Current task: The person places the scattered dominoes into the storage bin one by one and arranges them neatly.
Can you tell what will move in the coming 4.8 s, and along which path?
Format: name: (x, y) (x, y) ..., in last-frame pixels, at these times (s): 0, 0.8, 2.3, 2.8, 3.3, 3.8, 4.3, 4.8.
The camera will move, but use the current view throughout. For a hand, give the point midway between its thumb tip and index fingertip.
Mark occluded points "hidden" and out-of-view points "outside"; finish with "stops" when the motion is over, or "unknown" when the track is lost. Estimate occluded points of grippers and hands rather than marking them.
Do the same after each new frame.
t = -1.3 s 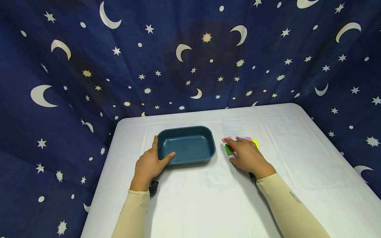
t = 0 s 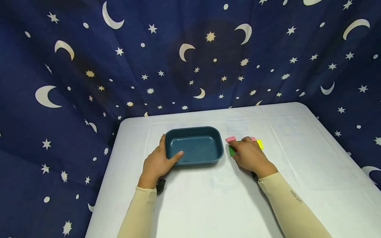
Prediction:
light green domino: (232, 151) (233, 148) (176, 146) stops
right hand: (237, 150) (239, 145) (179, 144) (176, 143) (178, 145) (192, 142) (233, 136) (245, 142)

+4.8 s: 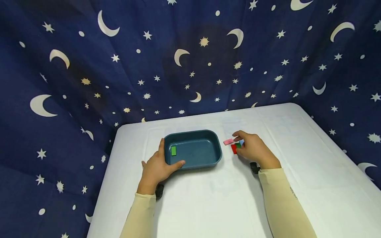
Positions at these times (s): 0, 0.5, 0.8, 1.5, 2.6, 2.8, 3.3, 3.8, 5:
red domino: (234, 149) (234, 149) (234, 149) (235, 149) (232, 147) (230, 143) (217, 129) (193, 131) (175, 148)
right hand: (242, 143) (241, 146) (240, 147) (240, 148) (238, 145) (235, 141) (223, 128) (197, 129) (181, 149)

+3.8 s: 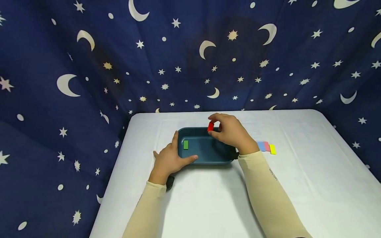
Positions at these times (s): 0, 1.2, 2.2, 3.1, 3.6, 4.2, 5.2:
red domino: (211, 127) (190, 143) (187, 144) (190, 146) stops
right hand: (215, 126) (195, 145) (192, 145) (200, 139) (221, 135) (246, 141) (261, 150)

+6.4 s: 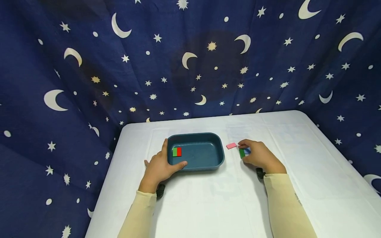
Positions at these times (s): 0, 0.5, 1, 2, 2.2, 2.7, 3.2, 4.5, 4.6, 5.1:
dark green domino: (242, 153) (242, 153) (241, 152) (241, 151) (241, 151) (241, 151) (241, 151) (236, 149) (235, 148) (233, 145)
right hand: (249, 152) (248, 152) (247, 152) (247, 150) (247, 150) (247, 150) (247, 149) (241, 144) (241, 143) (238, 140)

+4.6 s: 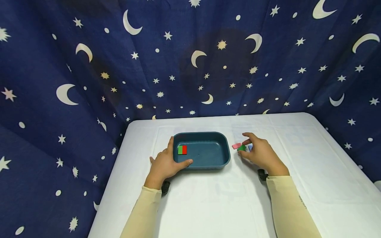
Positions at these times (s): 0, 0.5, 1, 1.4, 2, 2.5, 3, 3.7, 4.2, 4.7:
dark green domino: (242, 148) (240, 145) (236, 143) (228, 141) (214, 136) (207, 135) (193, 139) (188, 148) stops
right hand: (248, 143) (245, 140) (242, 139) (234, 137) (217, 133) (210, 132) (197, 138) (192, 150) stops

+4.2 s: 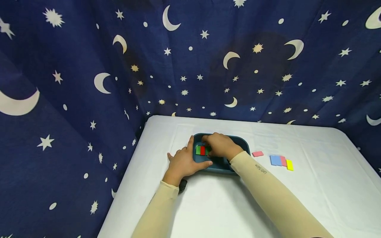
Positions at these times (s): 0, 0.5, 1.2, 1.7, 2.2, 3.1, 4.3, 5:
right hand: (211, 150) (211, 150) (211, 152) (219, 147) (241, 143) (273, 141) (270, 150) (266, 152)

